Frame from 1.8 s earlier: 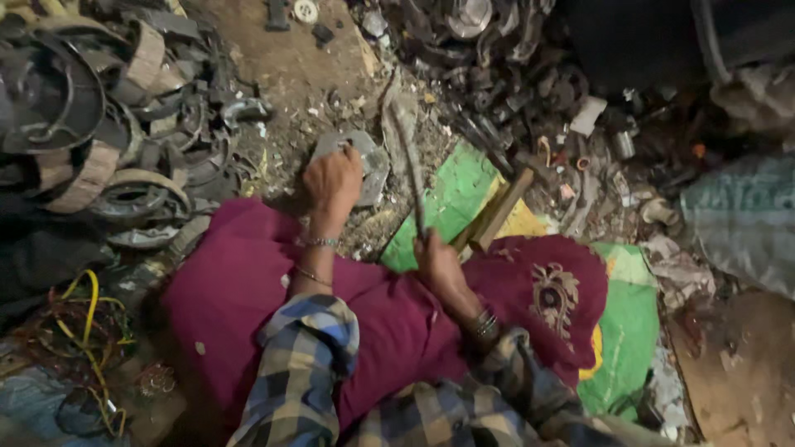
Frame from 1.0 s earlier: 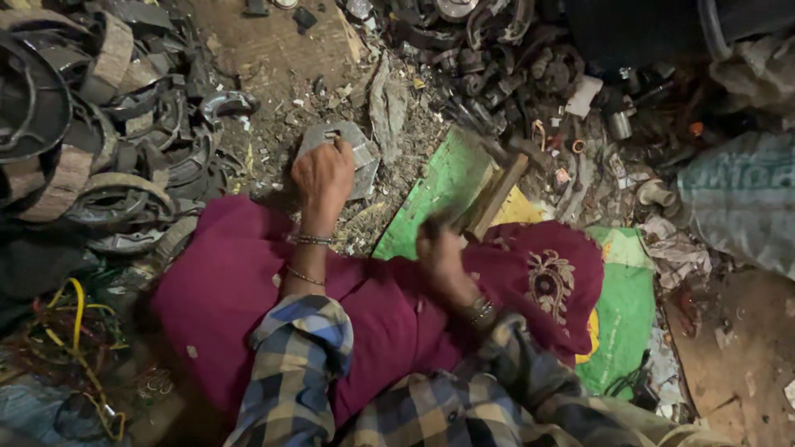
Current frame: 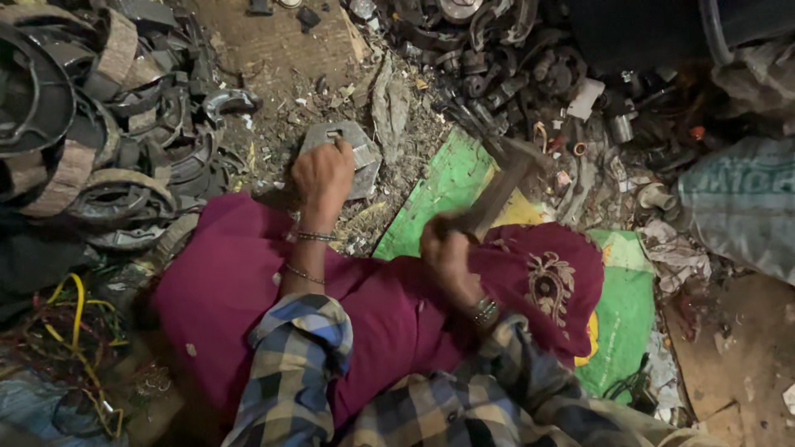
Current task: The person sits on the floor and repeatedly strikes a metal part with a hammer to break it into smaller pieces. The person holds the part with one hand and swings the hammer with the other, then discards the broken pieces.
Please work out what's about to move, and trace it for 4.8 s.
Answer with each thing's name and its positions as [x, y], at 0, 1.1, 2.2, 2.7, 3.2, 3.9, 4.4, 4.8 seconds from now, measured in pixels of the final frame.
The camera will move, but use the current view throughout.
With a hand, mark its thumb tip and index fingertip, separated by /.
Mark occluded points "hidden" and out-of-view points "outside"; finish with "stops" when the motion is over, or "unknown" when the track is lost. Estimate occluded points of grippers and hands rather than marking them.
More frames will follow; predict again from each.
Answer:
curved metal bar: [494, 196] [393, 164] [412, 169] [401, 172] [403, 170] [442, 163] [469, 143] [406, 161]
left hand: [343, 138]/[335, 163] [337, 134]/[332, 160] [331, 138]/[327, 164] [325, 134]/[323, 161] [329, 136]/[326, 164] [338, 137]/[333, 164] [339, 136]/[334, 164] [333, 139]/[328, 162]
right hand: [458, 219]/[453, 217] [402, 231]/[413, 227] [408, 232]/[418, 226] [402, 239]/[409, 223] [405, 235]/[414, 227] [414, 229]/[425, 223] [432, 228]/[437, 223] [408, 234]/[420, 221]

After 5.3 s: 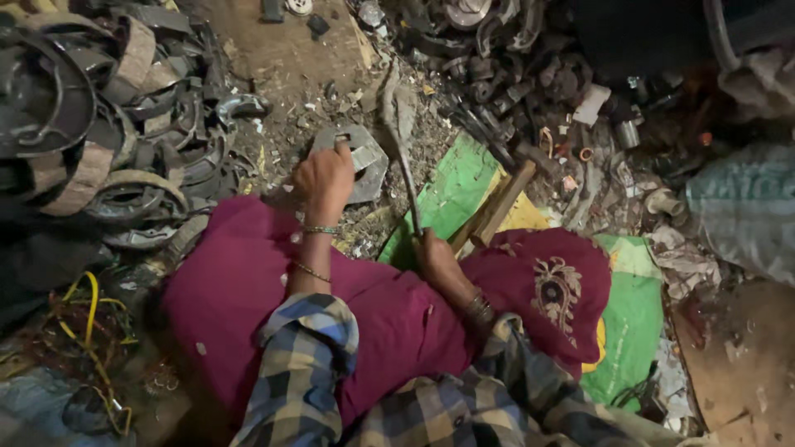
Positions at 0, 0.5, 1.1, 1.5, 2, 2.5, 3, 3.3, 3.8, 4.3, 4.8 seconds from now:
curved metal bar: [404, 164] [425, 162] [426, 165] [426, 165] [425, 165] [423, 163] [428, 180] stops
curved metal brake shoe: [363, 156] [293, 145] [185, 127] [192, 135] stops
dark curved brake shoe: hidden hidden hidden hidden hidden hidden hidden [485, 57] [430, 164] [396, 163] [373, 154]
left hand: [340, 136]/[335, 164] [336, 101]/[348, 150] [205, 137]/[212, 124] [203, 144]/[214, 126] [219, 140]/[225, 128] [317, 136]/[311, 129] [340, 126]/[342, 118] [351, 126]/[351, 122] [392, 150]/[402, 160] [399, 175]/[404, 137] [370, 188]/[362, 158]
right hand: [405, 236]/[418, 230] [437, 210]/[450, 194] [436, 210]/[448, 194] [433, 209]/[448, 191] [430, 210]/[445, 192] [424, 216]/[443, 194] [460, 93]/[465, 49] [462, 63]/[466, 38] [442, 177]/[441, 153] [504, 201]/[517, 184] [519, 182]/[500, 181]

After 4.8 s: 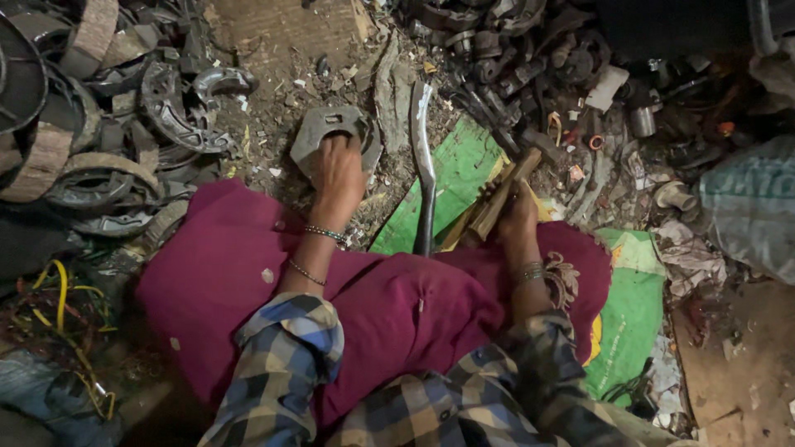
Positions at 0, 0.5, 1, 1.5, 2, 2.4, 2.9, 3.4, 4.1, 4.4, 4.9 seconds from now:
wooden-handled hammer: [518, 175] [522, 184] [497, 161] [434, 161] [399, 168] hidden [433, 157] [396, 175] [403, 175] [466, 163] [413, 174]
left hand: [365, 172]/[358, 141] [352, 167]/[351, 163] [355, 162]/[356, 165] [354, 158]/[357, 163] [359, 165]/[358, 164] [361, 165]/[360, 167] [360, 158]/[361, 158] [358, 155]/[363, 159] [355, 160]/[352, 166] [371, 162]/[364, 160] [372, 155]/[363, 160]
right hand: [522, 170]/[502, 168] [508, 170]/[504, 175] [464, 210]/[479, 194] [437, 209]/[445, 202] [412, 210]/[424, 209] [509, 219]/[508, 197] [445, 194]/[446, 199] [418, 202]/[427, 195] [417, 209]/[429, 201] [475, 201]/[468, 199] [421, 207]/[431, 203]

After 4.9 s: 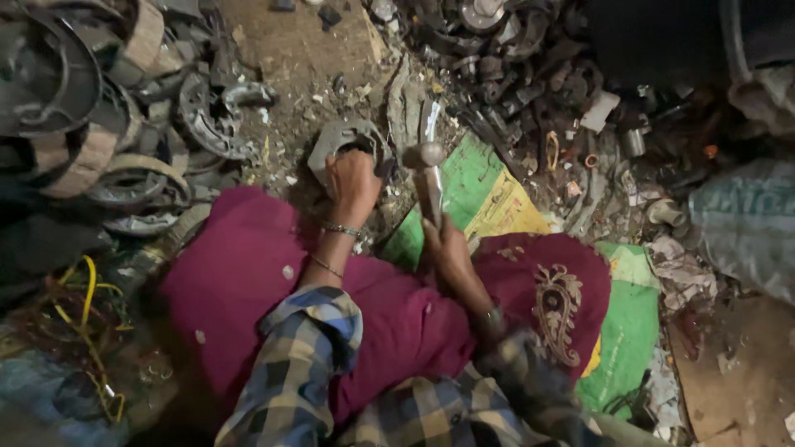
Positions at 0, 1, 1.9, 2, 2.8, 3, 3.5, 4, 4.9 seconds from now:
wooden-handled hammer: [429, 180] [502, 164] [603, 154] [674, 185] [687, 207] [430, 176] [690, 195] [461, 174] [545, 158]
left hand: [379, 168]/[370, 173] [362, 165]/[365, 170] [370, 161]/[370, 162] [375, 158]/[369, 164] [371, 172]/[374, 169] [374, 157]/[370, 164] [368, 165]/[369, 170] [371, 150]/[368, 146] [372, 157]/[374, 143]
right hand: [426, 218]/[435, 215] [485, 216]/[476, 222] [534, 210]/[539, 194] [565, 213]/[557, 189] [592, 220]/[571, 192] [437, 216]/[450, 195] [603, 221]/[581, 195] [456, 224]/[456, 230] [513, 216]/[522, 207]

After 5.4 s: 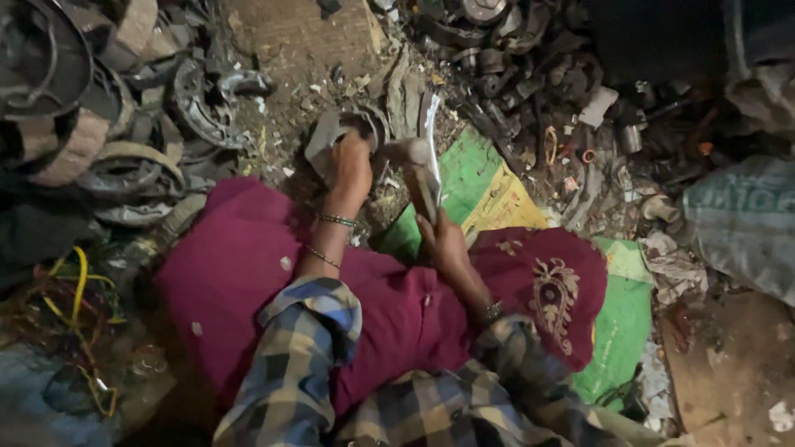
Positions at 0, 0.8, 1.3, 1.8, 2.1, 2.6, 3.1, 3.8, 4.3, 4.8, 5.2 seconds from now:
wooden-handled hammer: [417, 176] [418, 185] [678, 219] [425, 180] [424, 179] [471, 167] [417, 176] [435, 160] [425, 183] stops
dark curved brake shoe: [373, 124] [370, 129] [370, 131] [370, 130] [370, 129] [376, 147] [373, 145] [376, 150] [377, 148] [371, 176] [371, 176]
left hand: [374, 137]/[368, 139] [363, 152]/[367, 147] [362, 154]/[361, 159] [357, 156]/[361, 150] [376, 162]/[365, 150] [365, 161]/[369, 164] [363, 163]/[366, 169] [367, 160]/[367, 167] [379, 165]/[369, 146] [362, 134]/[349, 165] [361, 134]/[349, 122]
right hand: [425, 214]/[435, 212] [422, 227]/[433, 220] [565, 235]/[543, 205] [424, 221]/[436, 221] [423, 221]/[433, 218] [461, 213]/[452, 211] [417, 212]/[433, 200] [428, 199]/[431, 192] [421, 217]/[423, 217] stops

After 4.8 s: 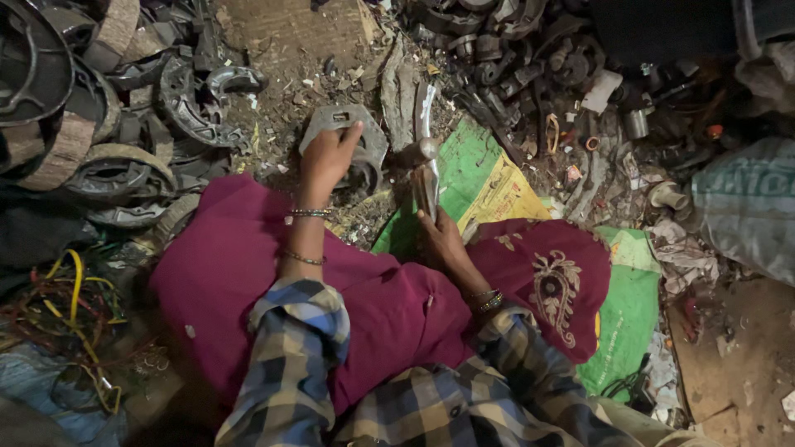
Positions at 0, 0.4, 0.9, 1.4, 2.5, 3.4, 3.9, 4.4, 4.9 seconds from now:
wooden-handled hammer: [424, 176] [425, 175] [425, 174] [424, 174] [551, 153] [606, 145] [454, 148] [417, 160] [665, 117]
dark curved brake shoe: [365, 174] [365, 174] [365, 174] [375, 136] [375, 142] [369, 139] [371, 141] [368, 141] [324, 91]
left hand: [359, 128]/[347, 160] [358, 128]/[346, 116] [379, 131]/[362, 121] [387, 159]/[380, 107] [361, 162]/[366, 165] [359, 162]/[363, 161] [362, 160]/[364, 164] [360, 162]/[365, 163] [339, 127]/[325, 110]
right hand: [421, 212]/[421, 214] [421, 213]/[423, 213] [422, 212]/[422, 211] [419, 212]/[420, 211] [495, 198]/[497, 187] [529, 204]/[527, 180] [449, 194]/[448, 193] [422, 193]/[430, 186] [600, 97]/[624, 89]

